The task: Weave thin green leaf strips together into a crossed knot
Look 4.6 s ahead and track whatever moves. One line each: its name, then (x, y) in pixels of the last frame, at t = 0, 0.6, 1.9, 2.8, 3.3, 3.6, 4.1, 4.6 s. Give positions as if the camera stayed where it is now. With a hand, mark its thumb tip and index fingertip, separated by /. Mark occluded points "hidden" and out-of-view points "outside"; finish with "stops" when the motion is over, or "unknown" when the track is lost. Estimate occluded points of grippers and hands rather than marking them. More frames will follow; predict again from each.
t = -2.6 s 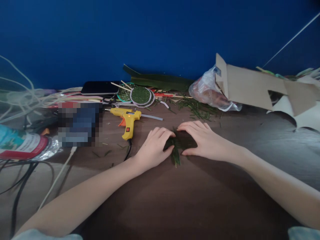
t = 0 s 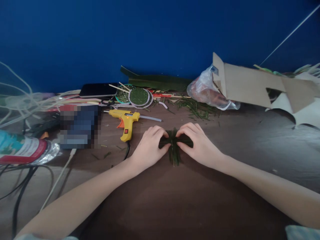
left hand: (166, 144)/(167, 140) (164, 145)/(167, 141) (160, 137)/(165, 139) (162, 138)/(161, 139) (162, 138)/(161, 139) (161, 138)/(163, 140) (164, 143)/(163, 141) (164, 143)/(166, 141)

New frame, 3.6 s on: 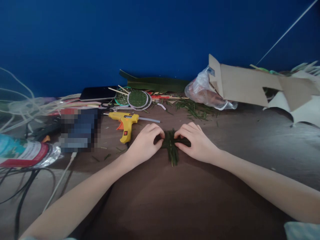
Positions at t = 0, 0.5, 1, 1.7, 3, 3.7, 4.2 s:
left hand: (160, 139)/(162, 141) (163, 144)/(162, 142) (163, 143)/(165, 142) (163, 144)/(166, 141) (163, 144)/(164, 141) (167, 146)/(165, 141) (167, 146)/(166, 142)

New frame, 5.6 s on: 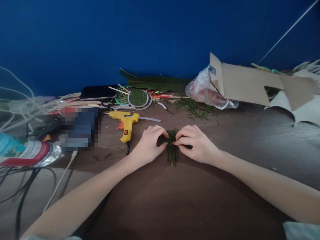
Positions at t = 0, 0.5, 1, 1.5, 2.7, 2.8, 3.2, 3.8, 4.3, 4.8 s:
woven cross of green leaf strips: (171, 142) (170, 142) (172, 142) (171, 142) (173, 139) (173, 143) (175, 152) (172, 154) (173, 151) (174, 151)
single thin green leaf strip: hidden hidden hidden hidden hidden hidden hidden (191, 109) (187, 111) (176, 121)
left hand: (164, 143)/(166, 140) (164, 143)/(165, 141) (166, 144)/(168, 144) (167, 144)/(168, 145) (177, 156)/(176, 151) (180, 157)/(176, 151) (175, 157)/(174, 155) (164, 147)/(165, 140) (168, 151)/(164, 142) (169, 149)/(167, 133)
right hand: (178, 143)/(176, 147) (178, 143)/(175, 144) (175, 143)/(176, 146) (173, 143)/(175, 146) (196, 113)/(194, 114) (198, 112)/(197, 113) (198, 112)/(198, 114) (198, 111)/(195, 107) (193, 114)/(189, 112) (183, 126)/(180, 125)

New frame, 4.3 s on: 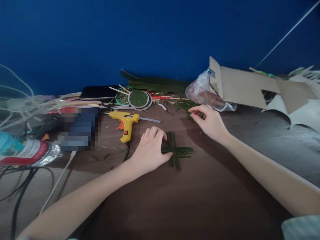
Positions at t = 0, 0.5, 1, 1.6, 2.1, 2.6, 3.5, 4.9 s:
single thin green leaf strip: (187, 112) (176, 122) (174, 127) (173, 136) (173, 143) (174, 143) hidden hidden
left hand: (168, 152)/(164, 142) (168, 150)/(167, 133) (168, 150)/(166, 136) (167, 150)/(168, 138) (167, 150)/(170, 135) (167, 151)/(173, 142) (170, 145)/(171, 148) (168, 146)/(170, 150)
right hand: (193, 115)/(189, 114) (183, 127)/(180, 126) (181, 131)/(179, 130) (180, 138)/(180, 139) (180, 142)/(179, 146) (181, 144)/(180, 147) (180, 134)/(173, 133) (179, 140)/(173, 135)

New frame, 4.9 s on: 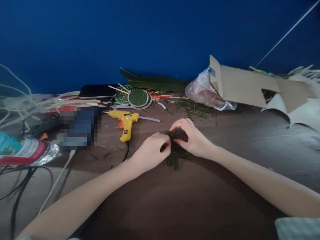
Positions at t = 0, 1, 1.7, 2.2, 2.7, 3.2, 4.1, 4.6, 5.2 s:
left hand: (167, 145)/(170, 149) (168, 149)/(170, 148) (171, 147)/(172, 145) (169, 148)/(168, 145) (169, 147)/(170, 146) (168, 148)/(170, 147) (168, 149)/(170, 146) (168, 150)/(172, 141) (167, 149)/(172, 137)
right hand: (178, 139)/(173, 134) (177, 148)/(177, 143) (177, 148)/(171, 138) (176, 143)/(172, 139) (175, 142)/(174, 142) (177, 140)/(176, 143) (175, 144)/(177, 144) (174, 141)/(177, 141) (177, 139)/(178, 135)

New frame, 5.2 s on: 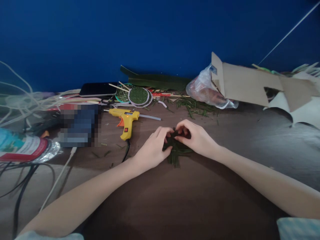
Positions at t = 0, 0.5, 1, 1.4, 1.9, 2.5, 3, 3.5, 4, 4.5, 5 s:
woven cross of green leaf strips: (174, 149) (172, 146) (172, 146) (172, 145) (172, 145) (171, 143) (170, 143) (171, 144) (171, 144) (170, 144) (168, 139)
left hand: (167, 147)/(173, 136) (164, 144)/(170, 136) (164, 145)/(171, 136) (165, 144)/(168, 141) (167, 140)/(169, 143) (166, 140)/(168, 144) (165, 140)/(168, 143) (166, 142)/(170, 141) (163, 141)/(171, 140) (167, 148)/(170, 137) (163, 143)/(162, 137)
right hand: (177, 137)/(179, 133) (178, 138)/(181, 139) (176, 137)/(182, 138) (174, 136)/(179, 138) (174, 133)/(174, 136) (173, 140)/(171, 131) (175, 140)/(175, 137) (176, 143)/(175, 136) (183, 138)/(177, 137) (176, 139)/(176, 139) (175, 141)/(174, 137)

